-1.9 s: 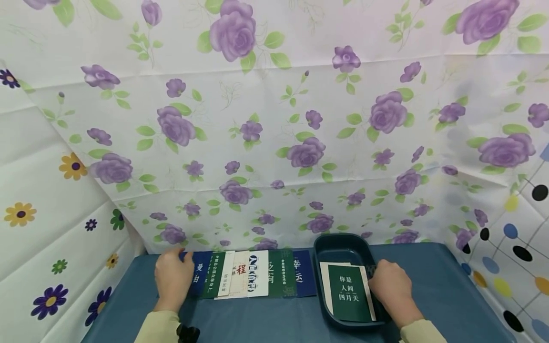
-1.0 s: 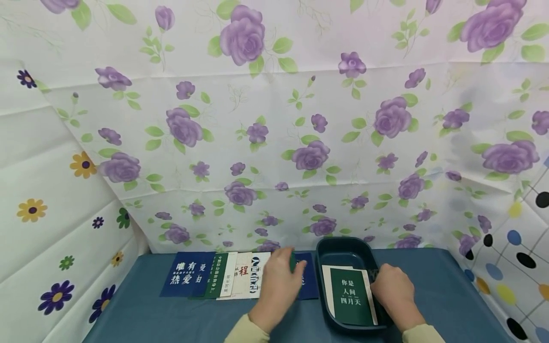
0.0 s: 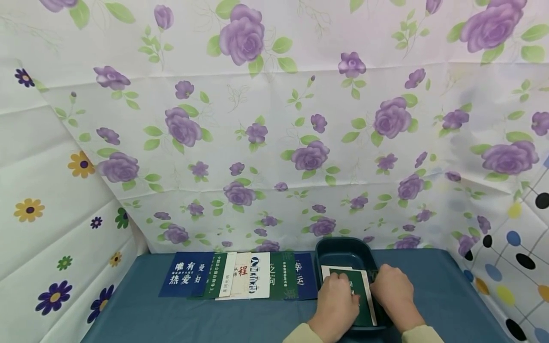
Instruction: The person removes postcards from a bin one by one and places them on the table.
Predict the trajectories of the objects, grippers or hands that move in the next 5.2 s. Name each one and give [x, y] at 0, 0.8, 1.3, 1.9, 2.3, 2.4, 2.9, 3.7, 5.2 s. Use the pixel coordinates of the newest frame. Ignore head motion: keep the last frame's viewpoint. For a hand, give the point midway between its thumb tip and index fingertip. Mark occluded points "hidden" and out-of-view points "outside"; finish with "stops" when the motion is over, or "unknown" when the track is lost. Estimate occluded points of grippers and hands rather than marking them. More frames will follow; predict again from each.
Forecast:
green postcard with white text: [360, 293] [360, 293] [359, 289] [359, 290] [360, 287] [360, 287] [361, 287] [352, 285] [287, 245]
left hand: [348, 285] [347, 285] [348, 292] [345, 293] [342, 289] [342, 288] [341, 281] [337, 283] [276, 243]

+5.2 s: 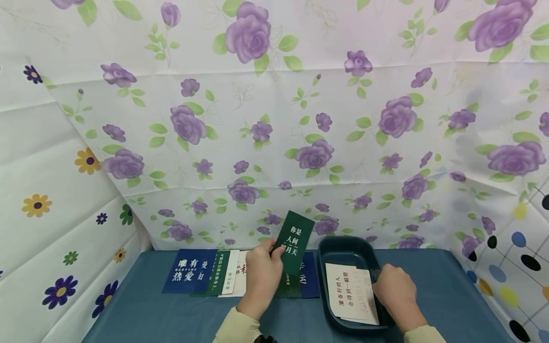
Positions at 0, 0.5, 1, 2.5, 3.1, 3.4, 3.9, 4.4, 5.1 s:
green postcard with white text: [293, 243] [267, 242] [238, 247] [183, 263] [180, 265] [181, 265] stops
left hand: [279, 242] [251, 242] [216, 246] [164, 261] [163, 266] [162, 268] [166, 273] [184, 249] [254, 243]

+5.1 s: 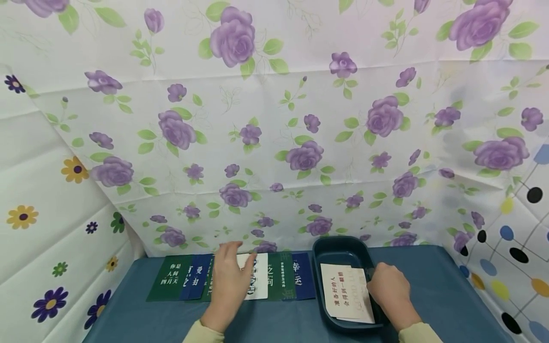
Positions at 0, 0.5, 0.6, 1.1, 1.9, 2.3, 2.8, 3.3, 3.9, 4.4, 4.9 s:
cream postcard with vertical red text: [349, 293] [349, 293] [349, 293] [349, 293] [349, 293] [349, 293] [357, 288] [357, 286] [355, 284] stops
left hand: [247, 246] [299, 261] [307, 263] [338, 277] [341, 285] [339, 290] [340, 289] [343, 290] [334, 277] [335, 280] [338, 285]

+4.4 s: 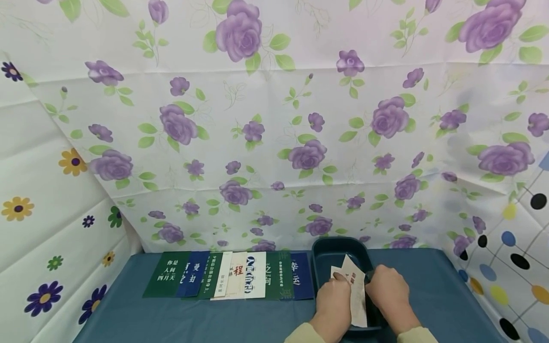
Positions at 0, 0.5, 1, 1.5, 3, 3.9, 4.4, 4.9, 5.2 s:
cream postcard with vertical red text: [356, 286] [354, 287] [354, 286] [352, 285] [250, 245] [149, 254] [146, 266] [150, 269] [153, 269]
left hand: [334, 281] [336, 286] [336, 289] [335, 287] [234, 247] [137, 258] [132, 270] [136, 273] [138, 276]

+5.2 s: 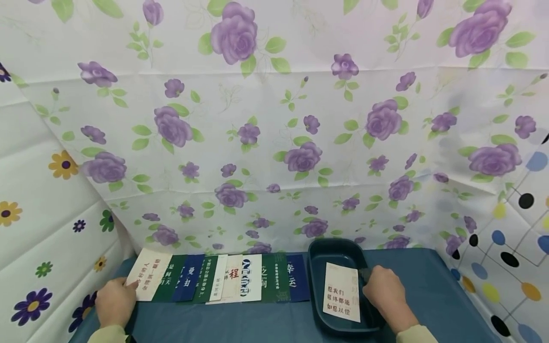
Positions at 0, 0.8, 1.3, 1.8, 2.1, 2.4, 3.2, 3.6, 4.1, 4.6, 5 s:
cream postcard with vertical red text: [148, 273] [151, 277] [152, 280] [149, 285] stops
cream postcard with horizontal red text: [341, 293] [341, 293] [341, 293] [341, 293] [341, 293] [341, 293] [341, 293] [341, 293] [341, 293] [341, 293] [355, 293]
left hand: [131, 281] [135, 285] [132, 286] [165, 253] [199, 240] [239, 238] [310, 262] [334, 275] [336, 283] [338, 291] [339, 293]

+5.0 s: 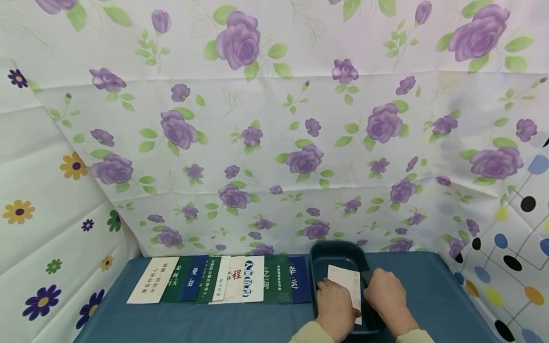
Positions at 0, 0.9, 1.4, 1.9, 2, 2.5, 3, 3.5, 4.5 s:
cream postcard with horizontal red text: [353, 291] [353, 291] [351, 289] [350, 287] [350, 286] [348, 282] [347, 275] [324, 259] [227, 251]
left hand: [340, 295] [337, 295] [335, 290] [335, 283] [336, 283] [336, 280] [330, 270] [307, 258] [210, 255]

